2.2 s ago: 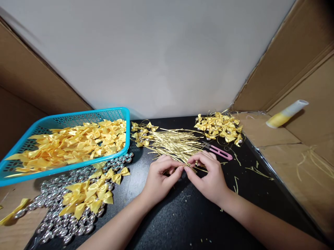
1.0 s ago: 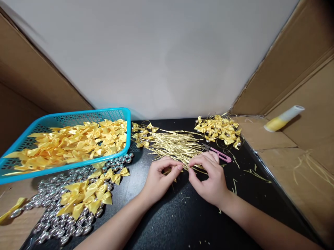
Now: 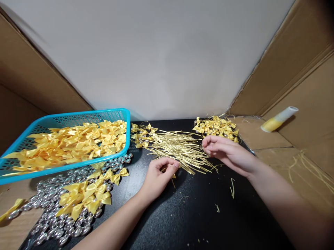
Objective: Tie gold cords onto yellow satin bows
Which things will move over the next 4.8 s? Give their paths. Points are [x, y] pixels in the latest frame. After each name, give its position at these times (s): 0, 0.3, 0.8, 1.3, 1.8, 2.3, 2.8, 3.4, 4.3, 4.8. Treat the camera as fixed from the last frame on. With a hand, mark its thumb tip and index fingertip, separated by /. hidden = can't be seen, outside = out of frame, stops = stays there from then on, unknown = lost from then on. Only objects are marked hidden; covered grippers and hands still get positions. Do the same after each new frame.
gold cord: [191, 155] [200, 150] [201, 151] [203, 149] [182, 166] [182, 167] [183, 166] [184, 168] [184, 164] [187, 165]
right hand: [206, 149]/[205, 147] [219, 136]/[218, 137] [221, 134]/[219, 136] [223, 132]/[223, 135] [189, 165]/[188, 161] [186, 165]/[187, 169] [190, 165]/[186, 163] [188, 164]/[188, 169] [187, 174]/[182, 160] [191, 161]/[207, 167]

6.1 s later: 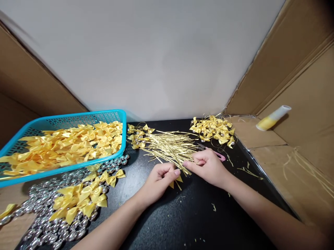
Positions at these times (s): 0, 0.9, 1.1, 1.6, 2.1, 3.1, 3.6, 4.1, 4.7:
yellow satin bow: [176, 181] hidden hidden hidden hidden [173, 182] [186, 185] [185, 195] [186, 193]
gold cord: [181, 169] [178, 171] [178, 174] [178, 176] [184, 169] [221, 148] [228, 152] [216, 168] [192, 156]
left hand: [180, 170]/[166, 181] [174, 167]/[165, 182] [174, 168]/[166, 183] [172, 166]/[164, 182] [178, 176]/[163, 185] [179, 174]/[179, 186] [187, 183]/[189, 184] [194, 193]/[198, 186] [163, 148]/[174, 154]
right hand: [184, 162]/[206, 165] [182, 173]/[201, 185] [181, 178]/[195, 197] [184, 180]/[196, 203] [196, 156]/[218, 160] [269, 124]/[266, 128] [280, 120]/[276, 119] [243, 124]/[249, 125] [213, 139]/[213, 145]

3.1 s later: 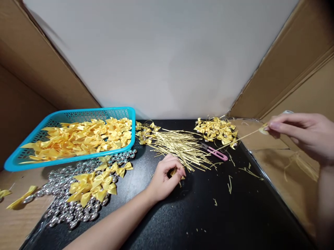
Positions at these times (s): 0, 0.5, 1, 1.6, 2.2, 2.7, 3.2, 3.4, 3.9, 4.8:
yellow satin bow: [178, 175] [190, 179] [189, 188] [192, 182] [187, 165] [190, 177] [187, 185] [187, 187] [182, 188] [179, 183]
gold cord: [224, 146] [231, 149] [219, 163] [198, 151] [193, 174] [193, 155] [190, 162] [191, 164] [186, 169] [181, 176]
left hand: [184, 168]/[184, 179] [191, 177]/[193, 178] [197, 187]/[201, 181] [173, 141]/[183, 148] [184, 157]/[185, 141] [188, 158]/[192, 173] [193, 168]/[203, 186] [192, 169]/[203, 193] [194, 172]/[195, 195] [186, 158]/[183, 177]
right hand: [270, 125]/[268, 130] [278, 120]/[276, 119] [246, 122]/[252, 124] [218, 136]/[218, 142] [202, 184]/[202, 192] [196, 147]/[196, 148] [188, 160]/[181, 158] [188, 162]/[183, 161] [188, 164]/[185, 168] [181, 179]/[185, 182]

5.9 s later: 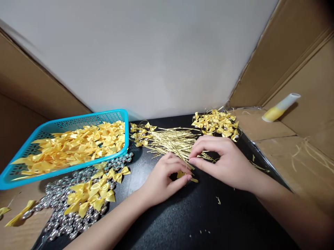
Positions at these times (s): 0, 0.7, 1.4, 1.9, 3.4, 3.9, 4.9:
yellow satin bow: [184, 176] [183, 172] [182, 204] [181, 206] [176, 213] [178, 199] [177, 196]
gold cord: [190, 170] [192, 159] [206, 190] [221, 226] [177, 227] [178, 213] [178, 208]
left hand: [191, 176]/[193, 176] [184, 168]/[183, 174] [176, 206]/[188, 177] [186, 241]/[183, 231] [170, 209]/[162, 216] [172, 213]/[168, 220] [171, 207]/[172, 211]
right hand: [192, 157]/[193, 163] [200, 144]/[202, 147] unknown

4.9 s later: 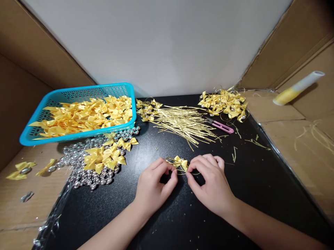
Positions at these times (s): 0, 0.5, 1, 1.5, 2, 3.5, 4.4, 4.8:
gold cord: [181, 172] [176, 170] [176, 166] [181, 167] [186, 171] [189, 174] [184, 175] [186, 172]
left hand: [175, 171]/[175, 174] [172, 167]/[172, 171] [171, 164]/[170, 170] [169, 164]/[168, 166] [181, 175]/[183, 172] [180, 168]/[183, 166] [179, 166]/[181, 165] [178, 165]/[181, 164]
right hand: [191, 171]/[190, 176] [182, 182]/[176, 176] [185, 179]/[180, 169] [194, 167]/[194, 169] [193, 166]/[191, 171] [184, 181]/[188, 171] [188, 176]/[189, 181] [194, 176]/[195, 187]

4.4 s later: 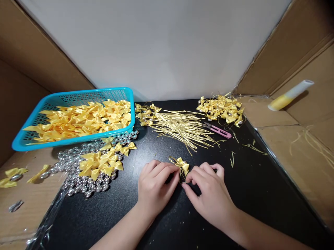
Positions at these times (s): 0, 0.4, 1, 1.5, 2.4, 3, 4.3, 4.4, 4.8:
yellow satin bow: [182, 166] [182, 165] [182, 166] [180, 164] [188, 161] stops
gold cord: [183, 181] [185, 178] [182, 185] [194, 176] [201, 163] [200, 168] [203, 155] [201, 157] [200, 169]
left hand: [177, 171]/[180, 171] [177, 170]/[179, 169] [176, 169]/[178, 169] [166, 170]/[169, 159] [177, 157]/[176, 163] [186, 170]/[193, 171] [190, 169]/[190, 171] [189, 168]/[189, 170] [192, 168]/[193, 169]
right hand: [187, 181]/[188, 187] [193, 182]/[194, 193] [188, 197]/[190, 210] [205, 181]/[205, 193] [214, 172]/[217, 188] [218, 168]/[219, 184] [213, 157]/[216, 151] [209, 159]/[211, 156] [200, 162]/[199, 166]

